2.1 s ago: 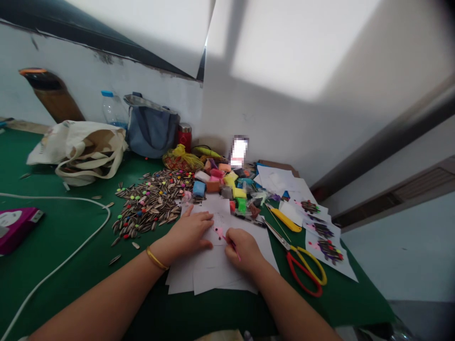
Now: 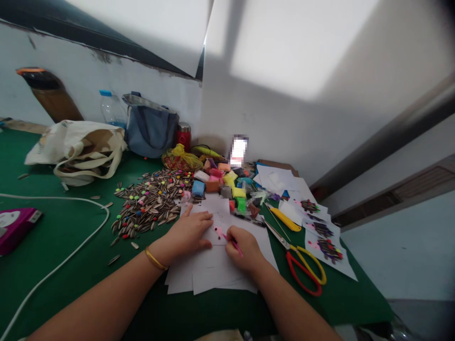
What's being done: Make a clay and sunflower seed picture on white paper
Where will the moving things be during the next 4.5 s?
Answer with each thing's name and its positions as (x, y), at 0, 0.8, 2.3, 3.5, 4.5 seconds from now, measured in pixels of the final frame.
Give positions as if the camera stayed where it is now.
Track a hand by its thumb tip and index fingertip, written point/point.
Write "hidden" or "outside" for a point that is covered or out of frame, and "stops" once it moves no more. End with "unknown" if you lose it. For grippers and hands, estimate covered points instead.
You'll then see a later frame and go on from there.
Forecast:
small white paper with pink clay figure: (220, 226) (220, 226) (220, 226) (221, 228) (216, 235)
pink sculpting tool: (232, 242) (231, 242) (248, 230) hidden hidden
left hand: (211, 245)/(215, 225) (211, 245)/(215, 226) (211, 248)/(217, 227) (209, 246)/(218, 230) (180, 233)/(182, 230)
right hand: (233, 245)/(229, 243) (233, 246)/(229, 244) (250, 224)/(245, 221) (250, 228)/(245, 225) (245, 231)/(236, 223)

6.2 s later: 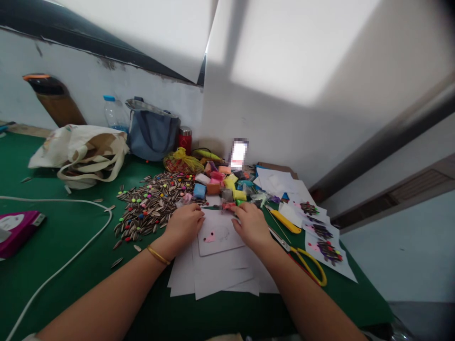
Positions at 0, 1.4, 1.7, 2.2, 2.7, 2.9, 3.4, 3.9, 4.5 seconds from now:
small bag of red clay: (228, 207) (225, 220) (224, 220) (221, 221) (221, 221) (222, 221) (221, 220) (228, 207) (231, 205)
left hand: (203, 218)/(204, 219) (217, 219)/(215, 220) (213, 217)/(218, 215) (215, 221)/(218, 218) (214, 219)/(216, 221) (214, 219)/(216, 220) (208, 213)/(208, 217) (209, 209)/(211, 215) (218, 218)/(213, 222)
right hand: (234, 220)/(231, 209) (223, 225)/(220, 218) (225, 222)/(222, 219) (222, 223)/(219, 220) (222, 224)/(219, 220) (222, 223)/(220, 219) (222, 222)/(219, 219) (234, 217)/(228, 201) (226, 224)/(220, 213)

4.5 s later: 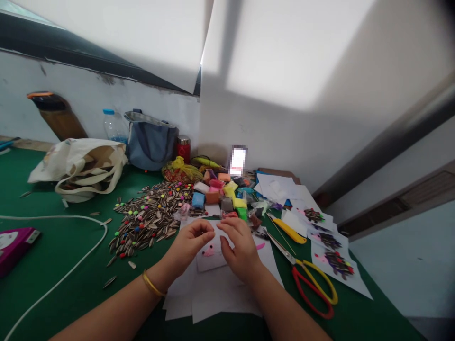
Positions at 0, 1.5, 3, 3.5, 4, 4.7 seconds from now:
tiny red clay ball: (215, 228) (215, 232) (213, 235) (215, 234) (214, 235) (213, 240)
left hand: (216, 232)/(211, 235) (216, 233)/(213, 238) (215, 233)/(212, 244) (217, 234)/(212, 244) (216, 233)/(211, 245) (210, 229)/(210, 238)
right hand: (225, 237)/(218, 226) (223, 240)/(216, 231) (217, 243)/(214, 236) (217, 241)/(215, 235) (218, 241)/(214, 235) (217, 241)/(214, 241)

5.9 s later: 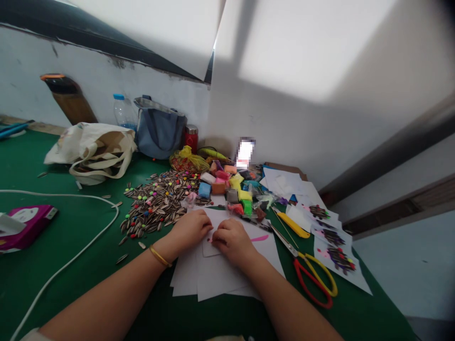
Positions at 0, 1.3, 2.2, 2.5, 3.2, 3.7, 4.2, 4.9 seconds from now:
left hand: (210, 226)/(211, 229) (211, 227)/(210, 229) (211, 226)/(210, 229) (211, 226)/(210, 229) (211, 227)/(210, 229) (211, 227)/(211, 230) (211, 224)/(212, 225) (210, 212)/(210, 212)
right hand: (212, 241)/(214, 241) (219, 243)/(215, 246) (221, 245)/(214, 246) (221, 245)/(214, 245) (222, 249)/(215, 250) (218, 249)/(210, 249) (239, 223)/(237, 225) (240, 209)/(239, 209)

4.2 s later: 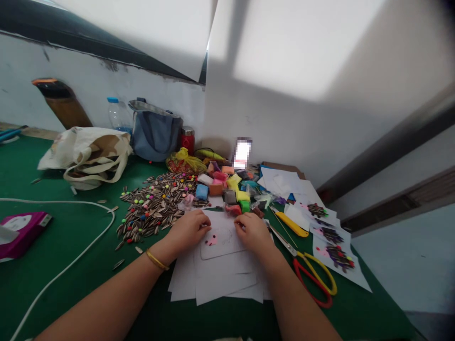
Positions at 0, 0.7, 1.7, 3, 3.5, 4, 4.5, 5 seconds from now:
small clear bag of pink clay: (188, 201) (188, 201) (218, 220) (220, 223) stops
left hand: (209, 226)/(210, 227) (208, 214)/(208, 215) (215, 216)/(213, 217) (214, 227)/(217, 224) (216, 228)/(215, 223) (213, 219)/(216, 218) (214, 222)/(211, 227) (216, 224)/(213, 223)
right hand: (238, 224)/(235, 226) (238, 210)/(237, 210) (219, 227)/(219, 209) (225, 225)/(222, 214) (228, 220)/(223, 215) (219, 232)/(220, 220) (222, 229)/(220, 218) (222, 228)/(218, 218)

